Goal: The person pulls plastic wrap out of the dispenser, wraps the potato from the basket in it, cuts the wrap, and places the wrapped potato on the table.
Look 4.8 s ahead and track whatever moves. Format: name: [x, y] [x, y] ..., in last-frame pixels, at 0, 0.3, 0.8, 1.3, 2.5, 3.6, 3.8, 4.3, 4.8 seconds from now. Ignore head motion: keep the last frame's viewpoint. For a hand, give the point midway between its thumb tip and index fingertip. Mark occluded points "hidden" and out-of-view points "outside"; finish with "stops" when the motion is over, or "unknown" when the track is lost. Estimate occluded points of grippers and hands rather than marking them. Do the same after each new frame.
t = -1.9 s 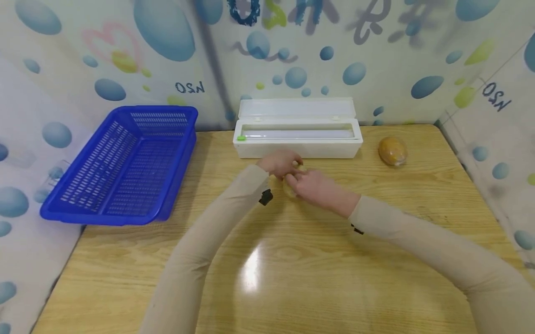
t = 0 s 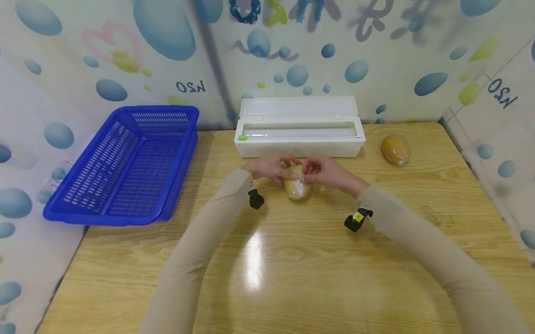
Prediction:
right hand: [298, 176] [299, 177] [298, 178] [297, 180] [315, 192] [302, 202] [301, 195] [295, 197] [291, 193]

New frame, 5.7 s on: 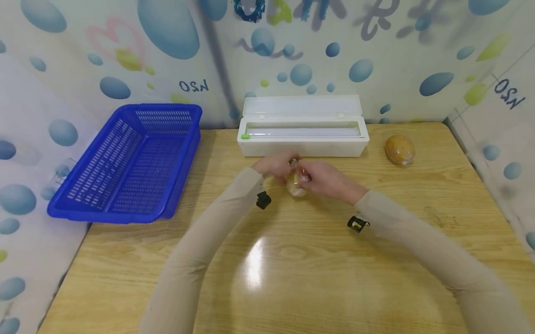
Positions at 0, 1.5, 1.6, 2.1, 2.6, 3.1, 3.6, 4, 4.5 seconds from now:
left hand: [296, 165] [298, 171] [297, 171] [293, 167] [288, 172] [288, 180] stops
right hand: [296, 182] [301, 174] [302, 174] [299, 173] stops

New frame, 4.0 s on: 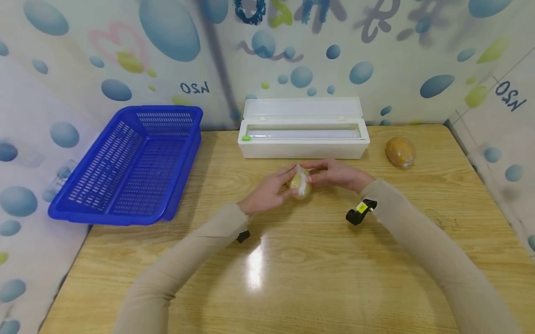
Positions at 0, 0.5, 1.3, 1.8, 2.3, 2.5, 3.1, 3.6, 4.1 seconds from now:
yellow potato in plastic wrap: [300, 183] [298, 185] [291, 182] [289, 184] [288, 181] [292, 180] [301, 183] stops
right hand: [298, 173] [297, 172] [292, 180] [289, 176] [283, 178] [290, 182] [302, 180] [308, 184] [305, 187]

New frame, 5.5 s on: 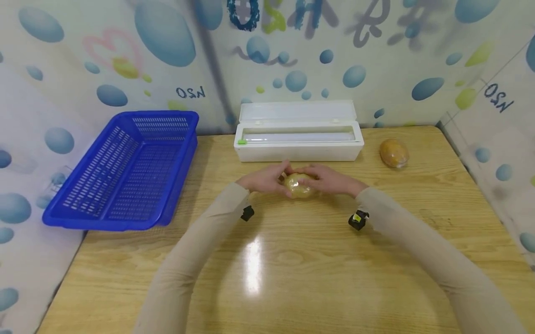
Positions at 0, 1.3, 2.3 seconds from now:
yellow potato in plastic wrap: [299, 186] [297, 186] [373, 170]
left hand: [288, 186] [287, 179] [244, 170]
right hand: [292, 177] [295, 185] [370, 171]

